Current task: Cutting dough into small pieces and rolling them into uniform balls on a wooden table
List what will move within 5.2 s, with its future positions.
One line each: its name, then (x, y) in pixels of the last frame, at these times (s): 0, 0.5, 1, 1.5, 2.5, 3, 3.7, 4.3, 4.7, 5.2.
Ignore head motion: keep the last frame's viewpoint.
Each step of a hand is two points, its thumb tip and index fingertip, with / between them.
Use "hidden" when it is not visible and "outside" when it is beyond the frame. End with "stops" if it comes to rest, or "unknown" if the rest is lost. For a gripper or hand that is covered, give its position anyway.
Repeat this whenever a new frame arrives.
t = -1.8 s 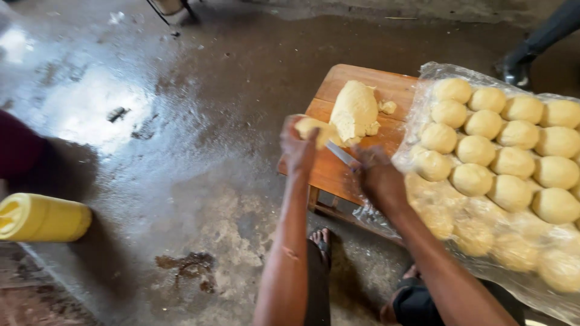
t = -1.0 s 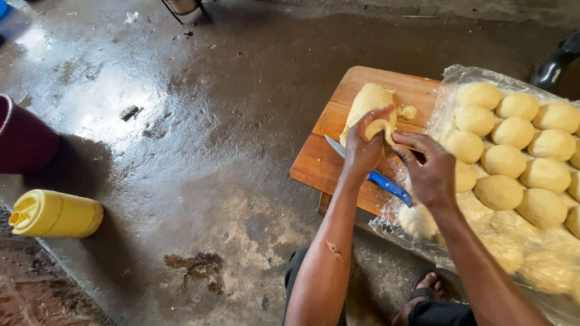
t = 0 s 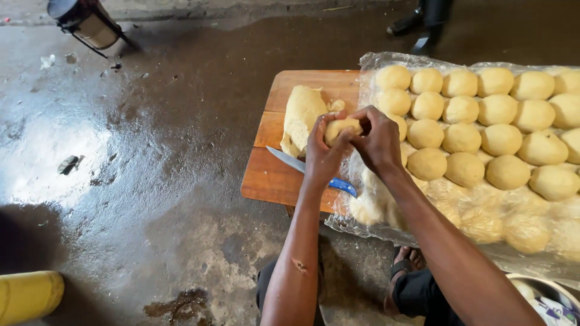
small dough ball: (343, 130) (340, 133) (285, 130) (294, 131) (323, 132) (317, 135) (300, 135) (285, 135) (287, 133) (293, 127)
pinch of dough: hidden hidden hidden hidden hidden hidden hidden hidden (318, 142) (325, 120)
left hand: (351, 134)/(344, 115) (349, 137)/(344, 119) (288, 131)/(281, 117) (298, 128)/(290, 117) (330, 129)/(322, 116) (319, 136)/(313, 123) (304, 134)/(302, 119) (292, 132)/(282, 121) (295, 129)/(284, 119) (299, 123)/(290, 111)
right hand: (343, 134)/(351, 119) (338, 141)/(346, 126) (329, 142)/(332, 131) (327, 135)/(326, 132) (320, 130)/(332, 123) (317, 137)/(323, 125) (315, 140)/(317, 133) (319, 139)/(322, 131) (318, 139)/(316, 137) (330, 115)/(330, 107)

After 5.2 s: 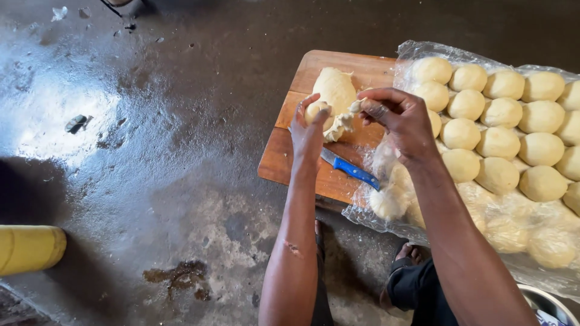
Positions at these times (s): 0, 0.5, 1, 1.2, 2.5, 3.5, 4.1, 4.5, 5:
small dough ball: (318, 112) (351, 133) (345, 132) (342, 122) (331, 119) (353, 113) (365, 116) (378, 108) (371, 127)
pinch of dough: (356, 108) (375, 91) (380, 103) (355, 117) hidden hidden hidden hidden hidden
left hand: (326, 108)/(316, 95) (370, 135)/(364, 116) (354, 120)/(340, 97) (345, 112)/(331, 95) (334, 117)/(334, 98) (356, 110)/(358, 85) (366, 119)/(366, 97) (373, 99)/(369, 87) (350, 106)/(367, 100)
right hand: (363, 103)/(364, 95) (389, 91)/(387, 77) (385, 106)/(388, 88) (357, 121)/(361, 104) (352, 109)/(349, 107) (353, 124)/(362, 110) (365, 122)/(375, 108) (373, 118)/(387, 102) (367, 144)/(387, 109)

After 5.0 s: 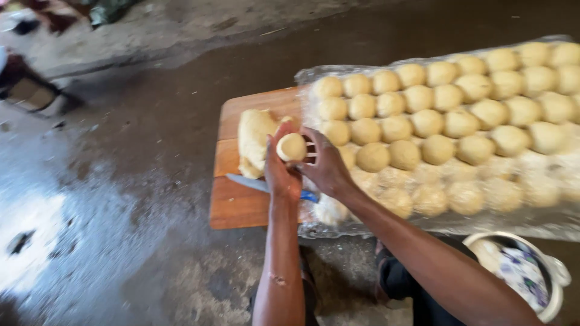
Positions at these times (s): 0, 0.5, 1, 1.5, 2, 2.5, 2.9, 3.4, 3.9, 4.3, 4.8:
small dough ball: (292, 148) (426, 130) outside outside stops
left hand: (269, 135)/(284, 125) (304, 132)/(322, 124) (285, 133)/(301, 131) (276, 134)/(290, 132) (334, 161)/(331, 152) (331, 159)/(331, 151) (330, 160)/(330, 151) (329, 159)/(330, 152) stops
right hand: (294, 163)/(301, 127) (412, 141)/(432, 113) outside (576, 137)/outside (365, 205)/(361, 190) (394, 182)/(394, 156) (432, 175)/(433, 153) (497, 167)/(505, 145) (522, 164)/(545, 142) (546, 160)/(579, 144) (540, 155)/(566, 143)

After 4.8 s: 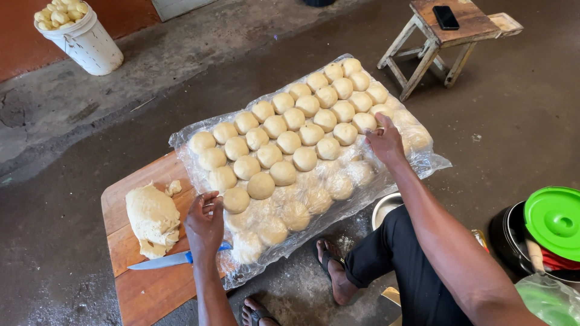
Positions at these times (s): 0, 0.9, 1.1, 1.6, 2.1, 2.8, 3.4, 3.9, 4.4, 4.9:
blue-handled knife: (180, 258) (180, 258) (180, 258) (179, 203) (170, 198) (175, 235) (147, 251) (161, 223) (162, 213) (162, 213)
small dough ball: hidden hidden hidden hidden hidden (148, 238) (151, 258) (132, 264) (166, 212) (153, 222)
left hand: (218, 200)/(217, 195) (199, 206)/(191, 200) (129, 229)/(126, 226) (135, 241)/(117, 239) (163, 209)/(140, 207) (163, 242)/(133, 230) (151, 260)/(139, 254) (130, 259)/(118, 259) (170, 220)/(155, 205) (150, 228)/(130, 204)

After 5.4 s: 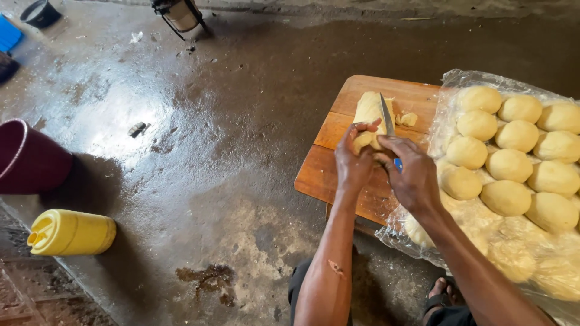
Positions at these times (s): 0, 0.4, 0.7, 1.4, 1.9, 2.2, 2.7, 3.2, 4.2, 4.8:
small dough ball: (368, 140) (404, 147) (373, 139) (366, 140) (380, 137) (384, 138) (377, 142) (378, 136) (388, 135) (397, 137)
left hand: (376, 148)/(377, 131) (404, 156)/(412, 131) (373, 142)/(376, 124) (371, 145)/(372, 130) (385, 143)/(377, 126) (387, 140)/(383, 122) (382, 140)/(381, 122) (386, 137)/(385, 122) (390, 141)/(384, 124) (399, 142)/(393, 124)
right hand: (376, 151)/(381, 139) (394, 152)/(398, 135) (384, 155)/(384, 133) (379, 150)/(380, 139) (387, 146)/(389, 128) (384, 147)/(391, 129) (381, 149)/(390, 134) (383, 147)/(392, 137) (399, 142)/(403, 127) (410, 145)/(414, 128)

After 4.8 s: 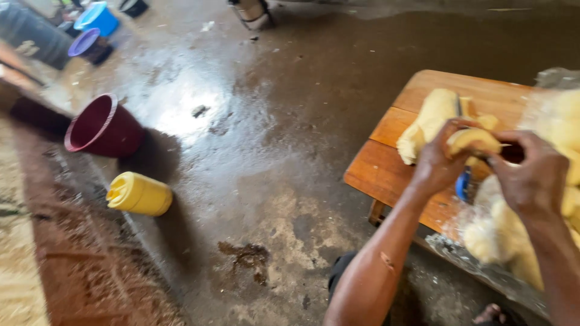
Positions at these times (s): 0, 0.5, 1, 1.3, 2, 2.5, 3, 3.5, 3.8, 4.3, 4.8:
small dough ball: (474, 142) (474, 142) (471, 140) (482, 135) (479, 144) (564, 175) outside outside outside outside outside
left hand: (477, 148)/(473, 127) (490, 145)/(482, 123) (473, 142)/(475, 119) (443, 123)/(465, 117) (448, 120)/(487, 123) (481, 127)/(486, 117) (543, 143)/(531, 132) (531, 162)/(525, 157) (537, 180)/(534, 171) (543, 190)/(538, 182) (537, 179)/(536, 174)
right hand: (488, 153)/(496, 135) (479, 155)/(493, 134) (478, 153)/(495, 134) (477, 149)/(495, 133) (469, 155)/(504, 123) (539, 185)/(571, 154) outside outside outside outside outside

